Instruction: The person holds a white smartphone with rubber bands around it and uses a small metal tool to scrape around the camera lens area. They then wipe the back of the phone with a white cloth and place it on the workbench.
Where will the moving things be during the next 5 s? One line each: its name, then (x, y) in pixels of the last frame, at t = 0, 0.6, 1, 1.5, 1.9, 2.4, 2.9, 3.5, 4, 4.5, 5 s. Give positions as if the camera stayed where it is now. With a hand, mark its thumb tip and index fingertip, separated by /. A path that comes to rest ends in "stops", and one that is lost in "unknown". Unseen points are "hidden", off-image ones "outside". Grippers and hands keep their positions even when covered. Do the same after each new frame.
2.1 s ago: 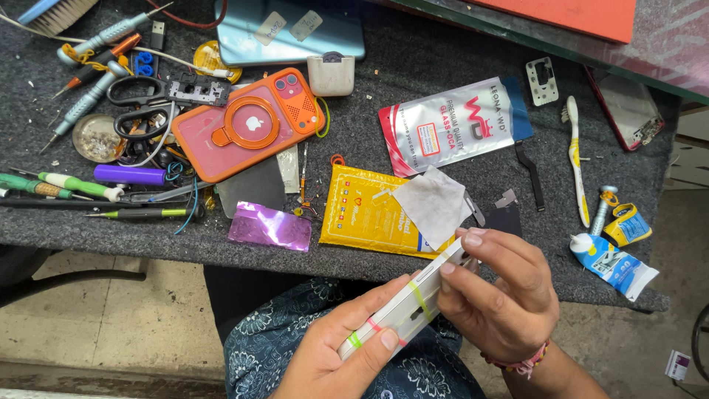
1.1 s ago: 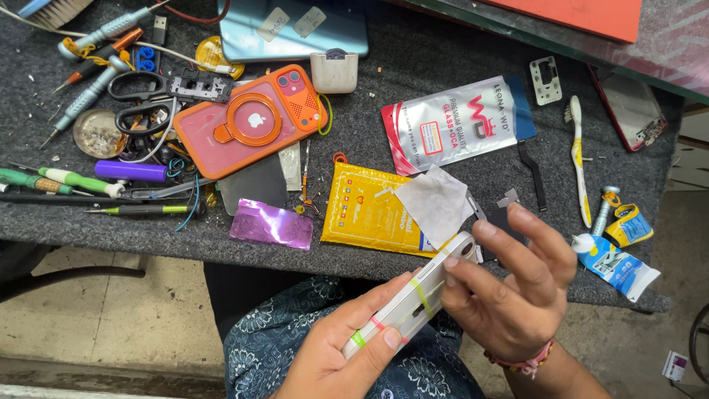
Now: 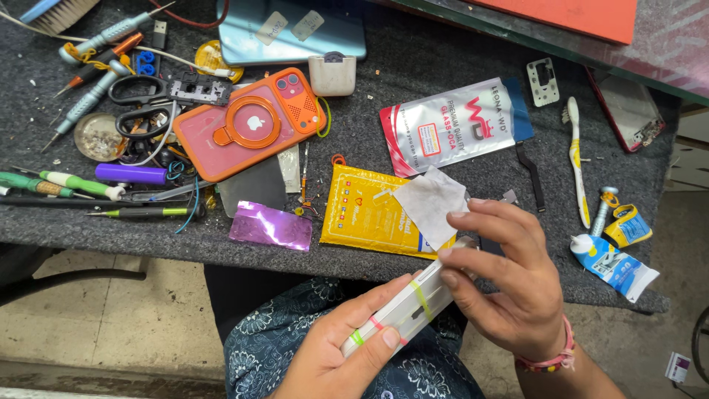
white smartphone with rubber bands: (407, 299) (410, 301) (402, 301) (401, 299) (400, 297) (402, 298) (387, 283) (383, 269) (400, 298) (399, 234) (396, 234)
left hand: (396, 333)/(409, 285) (390, 328)/(406, 283) (387, 329)/(400, 283) (391, 330)/(405, 280) (391, 332)/(404, 277) (367, 314)/(386, 268) (344, 293)/(367, 251) (341, 282)/(361, 241) (384, 291)/(409, 262) (249, 293)/(246, 229) (261, 351)/(265, 303)
right hand: (441, 272)/(446, 249) (477, 264)/(476, 249) (448, 261)/(463, 244) (441, 270)/(455, 256) (427, 273)/(438, 261) (509, 258)/(522, 230) (447, 284)/(461, 281) (438, 274)/(453, 256) (423, 324)/(417, 270) (407, 273)/(419, 216) (412, 264)/(418, 232)

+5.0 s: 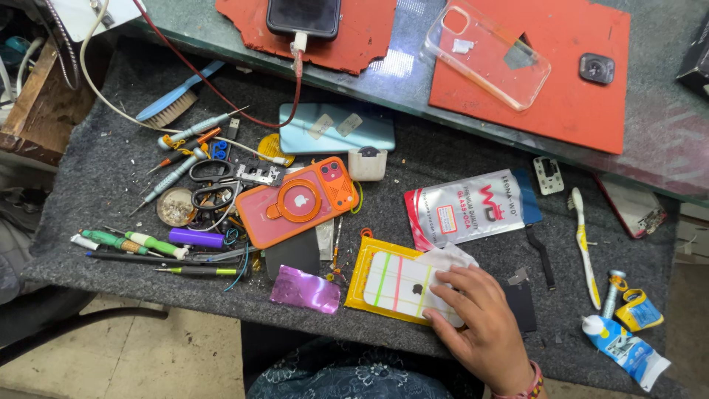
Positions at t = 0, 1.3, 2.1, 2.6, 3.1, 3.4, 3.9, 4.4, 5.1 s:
shiny purple film: (306, 290) (306, 290) (306, 290) (306, 290) (306, 290) (306, 290) (306, 290) (313, 279) (316, 273)
left hand: (307, 379)/(313, 339) (290, 306)/(287, 294) (311, 261)/(309, 253) (305, 269)/(306, 261) (301, 259)/(305, 254) (299, 267)/(302, 259) (309, 255)/(310, 248) (282, 282)/(280, 272) (299, 292)/(300, 275)
right hand: (429, 317)/(434, 289) (455, 324)/(468, 316) (447, 328)/(461, 322) (445, 329)/(457, 325) (451, 312)/(456, 312) (444, 306)/(450, 309) (457, 310)/(464, 313) (462, 314)/(469, 315) (458, 309)/(464, 312)

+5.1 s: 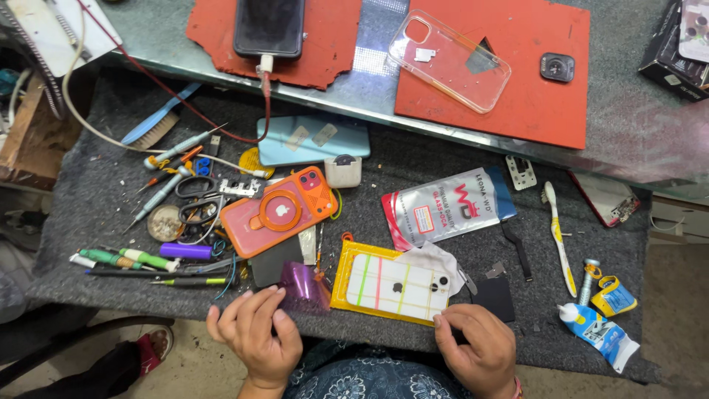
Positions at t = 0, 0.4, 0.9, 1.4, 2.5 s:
left hand: (283, 309)/(283, 292) (284, 310)/(278, 286) (287, 304)/(273, 281) (288, 311)/(264, 281) (271, 306)/(266, 292)

